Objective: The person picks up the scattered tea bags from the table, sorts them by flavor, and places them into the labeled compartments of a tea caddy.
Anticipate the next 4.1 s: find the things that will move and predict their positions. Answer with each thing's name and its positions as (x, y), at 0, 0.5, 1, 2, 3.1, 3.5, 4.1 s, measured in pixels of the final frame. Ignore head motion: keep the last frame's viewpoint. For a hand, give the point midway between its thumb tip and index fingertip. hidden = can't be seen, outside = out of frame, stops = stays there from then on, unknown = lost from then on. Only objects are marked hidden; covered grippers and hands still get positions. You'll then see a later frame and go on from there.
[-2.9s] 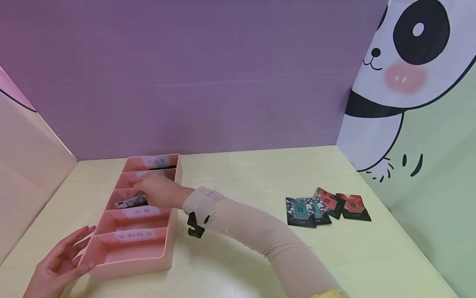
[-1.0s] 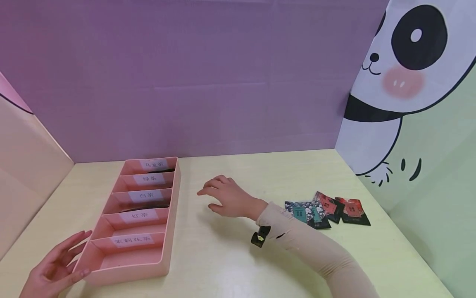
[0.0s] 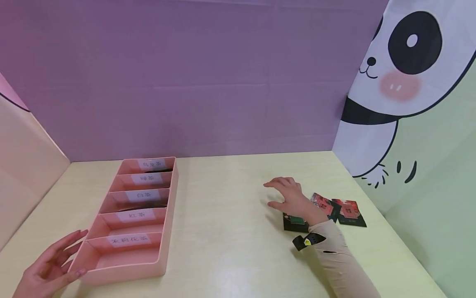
teal and black tea bag: (295, 222) (295, 222) (297, 216) (291, 207) (262, 195) (247, 177) hidden
right hand: (260, 194) (280, 201) (283, 209) (282, 196) (262, 184) (249, 167) unknown

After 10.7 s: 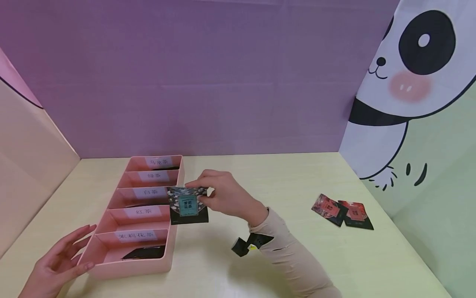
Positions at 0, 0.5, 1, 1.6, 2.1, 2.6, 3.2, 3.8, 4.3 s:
teal and black tea bag: (188, 204) (124, 228) (95, 260) (107, 259) (119, 254) stops
right hand: (187, 192) (129, 218) (110, 264) (121, 256) (162, 231) (223, 209) (268, 197) (299, 195) (309, 199)

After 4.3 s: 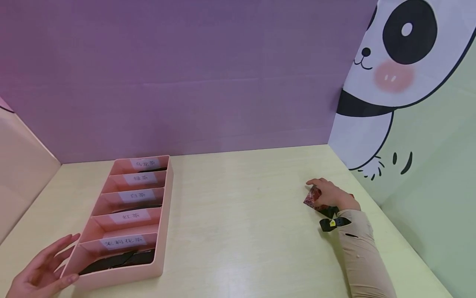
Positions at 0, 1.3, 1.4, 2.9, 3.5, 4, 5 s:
red and black tea bag: (317, 200) (294, 191) (290, 188) (164, 188) (135, 226) (134, 232) (141, 232)
right hand: (301, 193) (289, 175) (286, 173) (177, 177) (150, 218) (149, 232) (243, 197)

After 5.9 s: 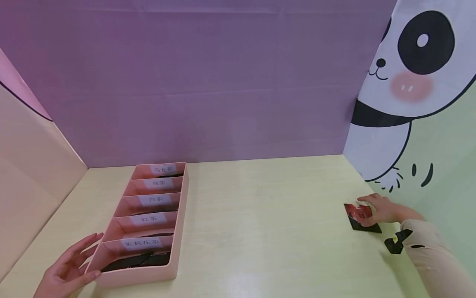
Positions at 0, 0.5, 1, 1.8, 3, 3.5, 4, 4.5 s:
red and black tea bag: (360, 215) (360, 214) (359, 212) (327, 195) (243, 179) (202, 187) (150, 207) (125, 232)

